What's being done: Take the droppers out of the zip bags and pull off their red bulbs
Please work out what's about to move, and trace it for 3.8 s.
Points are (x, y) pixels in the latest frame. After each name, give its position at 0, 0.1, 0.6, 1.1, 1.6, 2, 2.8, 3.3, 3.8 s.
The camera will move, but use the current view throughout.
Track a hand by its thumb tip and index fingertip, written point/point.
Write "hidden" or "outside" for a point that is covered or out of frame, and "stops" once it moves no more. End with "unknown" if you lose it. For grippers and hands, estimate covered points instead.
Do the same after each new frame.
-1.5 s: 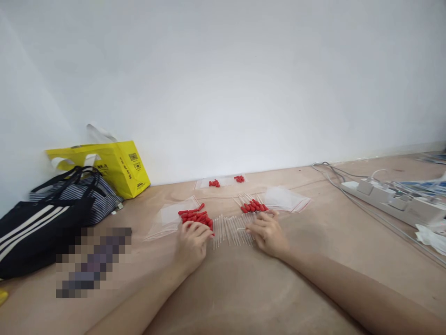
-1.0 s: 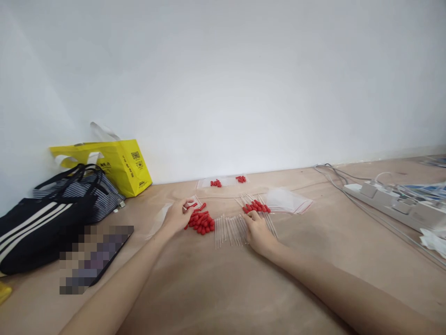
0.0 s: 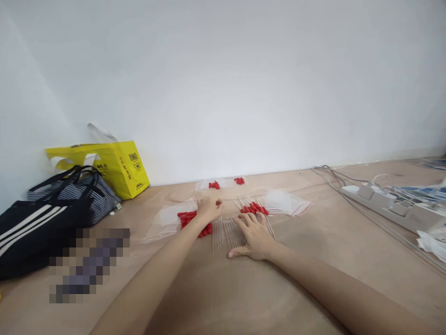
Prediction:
red rubber bulb: hidden hidden hidden hidden (217, 239) (227, 242) (227, 248) (223, 248) (181, 214)
clear glass dropper tube: hidden hidden hidden (237, 193) (234, 234) (236, 242) (235, 246) (237, 247) (246, 223)
left hand: (222, 205)/(222, 206) (230, 204)/(228, 205) (245, 205)/(240, 205) (234, 199)/(233, 204) (220, 239)/(220, 242) (226, 242)/(228, 242) (223, 245)/(224, 251) (216, 245)/(220, 250) (185, 218)/(187, 209)
right hand: (229, 258)/(232, 219) (228, 254)/(232, 217) (248, 256)/(248, 218) (248, 245)/(251, 212) (242, 240)/(241, 223) (237, 242)/(233, 243) (238, 246)/(239, 250) (243, 245)/(244, 251) (252, 231)/(239, 221)

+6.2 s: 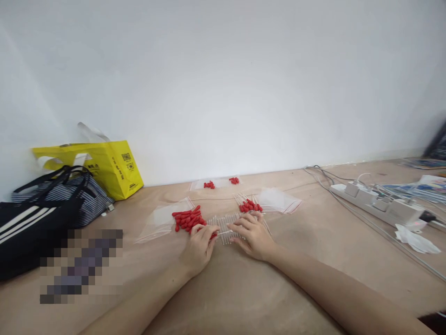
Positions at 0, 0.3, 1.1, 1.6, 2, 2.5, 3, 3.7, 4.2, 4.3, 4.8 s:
red rubber bulb: (214, 234) (220, 240) (220, 245) (209, 236) (190, 201) (189, 203) hidden hidden hidden hidden hidden
clear glass dropper tube: (227, 232) (229, 239) (229, 243) (236, 228) (244, 218) (240, 222) hidden hidden hidden hidden hidden
clear glass dropper tube: hidden hidden hidden hidden hidden hidden hidden hidden (231, 227) (230, 235) (230, 241)
left hand: (215, 236)/(221, 230) (220, 239)/(226, 234) (214, 244)/(220, 247) (207, 236)/(213, 237) (187, 205)/(193, 202) (192, 204)/(189, 200) (222, 203)/(221, 207) (245, 200)/(243, 205) (216, 234)/(213, 238) (216, 239)/(213, 244) (221, 240)/(224, 241)
right hand: (233, 237)/(228, 227) (233, 238)/(229, 238) (234, 243)/(232, 247) (242, 230)/(238, 233) (250, 222)/(242, 219) (246, 226)/(239, 227) (254, 217)/(249, 217) (263, 212)/(258, 213) (240, 229)/(236, 215) (234, 236)/(229, 227) (235, 240)/(229, 241)

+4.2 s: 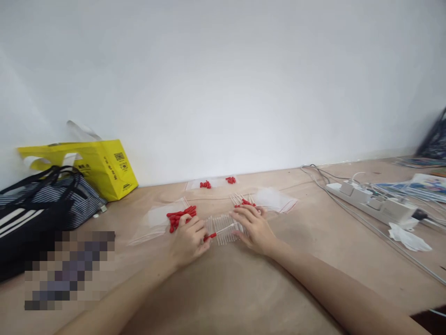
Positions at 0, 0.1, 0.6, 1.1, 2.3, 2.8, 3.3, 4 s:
red rubber bulb: (210, 236) (211, 244) (216, 243) (216, 245) (190, 206) hidden hidden hidden
clear glass dropper tube: (226, 228) (225, 237) (225, 242) (225, 244) (228, 220) (222, 228) hidden hidden
left hand: (210, 236)/(207, 240) (210, 241)/(207, 246) (216, 241)/(219, 242) (212, 243)/(215, 249) (194, 207)/(191, 208) (215, 236)/(215, 222) (231, 245)/(240, 228) (256, 237)/(252, 215)
right hand: (235, 230)/(231, 216) (229, 237)/(224, 229) (231, 241)/(225, 242) (232, 242)/(227, 247) (233, 225)/(224, 219) (224, 229)/(221, 226) (253, 246)/(248, 207) (256, 199)/(259, 197)

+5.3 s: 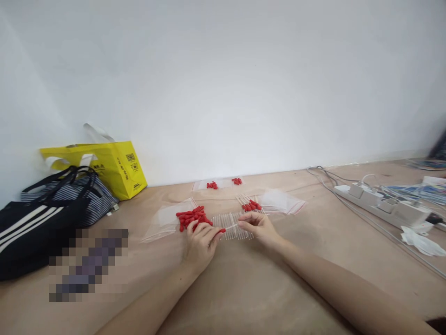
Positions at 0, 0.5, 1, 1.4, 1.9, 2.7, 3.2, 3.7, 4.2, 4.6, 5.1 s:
red rubber bulb: (221, 231) (226, 239) (225, 243) (202, 218) (188, 208) hidden hidden hidden hidden hidden hidden
clear glass dropper tube: (233, 226) (234, 238) (234, 241) (243, 220) (235, 224) hidden hidden hidden hidden hidden hidden
red rubber bulb: hidden hidden hidden hidden hidden hidden (237, 218) (224, 235) (229, 238) (227, 244) (191, 205)
clear glass dropper tube: hidden hidden hidden hidden hidden hidden (249, 214) (236, 235) (236, 237) (235, 242) (250, 216)
left hand: (221, 232)/(224, 233) (225, 238)/(230, 237) (216, 240)/(226, 244) (200, 221)/(206, 216) (193, 208)/(193, 210) (215, 241)/(217, 243) (222, 239)/(225, 225) (221, 235)/(226, 235) (227, 238)/(232, 237) (224, 240)/(227, 244) (190, 208)/(195, 205)
right hand: (238, 225)/(238, 224) (235, 240)/(232, 241) (237, 242)/(235, 245) (247, 227)/(238, 224) (237, 227)/(234, 225) (252, 203)/(250, 201) (240, 217)/(240, 215) (241, 237)/(237, 236) (243, 238)/(231, 238) (242, 239)/(233, 244) (254, 221)/(243, 213)

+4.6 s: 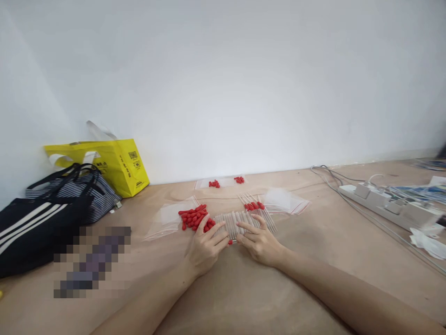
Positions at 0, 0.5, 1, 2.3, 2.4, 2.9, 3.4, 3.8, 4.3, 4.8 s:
red rubber bulb: (230, 243) (193, 203) hidden hidden hidden hidden hidden hidden hidden hidden
clear glass dropper tube: (238, 241) (253, 215) (252, 222) hidden hidden hidden hidden hidden hidden hidden
red rubber bulb: hidden hidden hidden hidden (253, 208) (235, 237) (232, 236) (231, 238) (230, 240) (205, 216)
clear glass dropper tube: hidden hidden hidden (257, 191) (254, 188) (247, 228) (243, 235) (239, 237) (238, 239) (251, 215)
left hand: (226, 239)/(230, 243) (192, 206)/(197, 204) unknown
right hand: (245, 239)/(236, 243) (257, 220)/(246, 212) (259, 221)/(247, 215) (257, 195)/(254, 195) (252, 198)/(249, 197) (239, 225)/(236, 222) (245, 235)/(243, 232) (242, 238)/(234, 237) (242, 238)/(239, 241) (252, 215)/(243, 212)

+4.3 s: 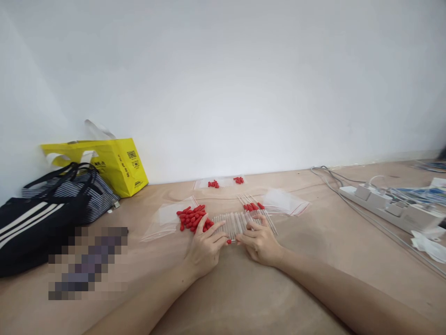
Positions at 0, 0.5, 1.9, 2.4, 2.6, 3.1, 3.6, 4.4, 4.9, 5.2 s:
red rubber bulb: (229, 242) (203, 217) hidden hidden hidden hidden hidden hidden hidden hidden
clear glass dropper tube: (237, 241) (250, 216) hidden hidden hidden hidden hidden hidden hidden hidden
red rubber bulb: hidden hidden hidden (229, 230) (227, 233) (229, 236) (228, 243) (190, 200) hidden hidden
clear glass dropper tube: hidden hidden (255, 195) (242, 227) (239, 231) (236, 235) (236, 242) (258, 221) (254, 224) hidden
left hand: (223, 239)/(230, 245) (200, 222)/(207, 215) (215, 240)/(220, 240) (227, 236)/(228, 222) (227, 234)/(230, 233) (229, 236)/(233, 235) (223, 240)/(229, 246) (190, 202)/(188, 202) (212, 234)/(214, 234) (210, 233)/(212, 236)
right hand: (241, 240)/(238, 243) (252, 216)/(243, 213) (252, 193)/(252, 192) (239, 229)/(240, 227) (241, 232)/(239, 233) (239, 236)/(235, 235) (240, 240)/(235, 242) (264, 220)/(251, 211) (256, 222)/(247, 216) (257, 211)/(252, 210)

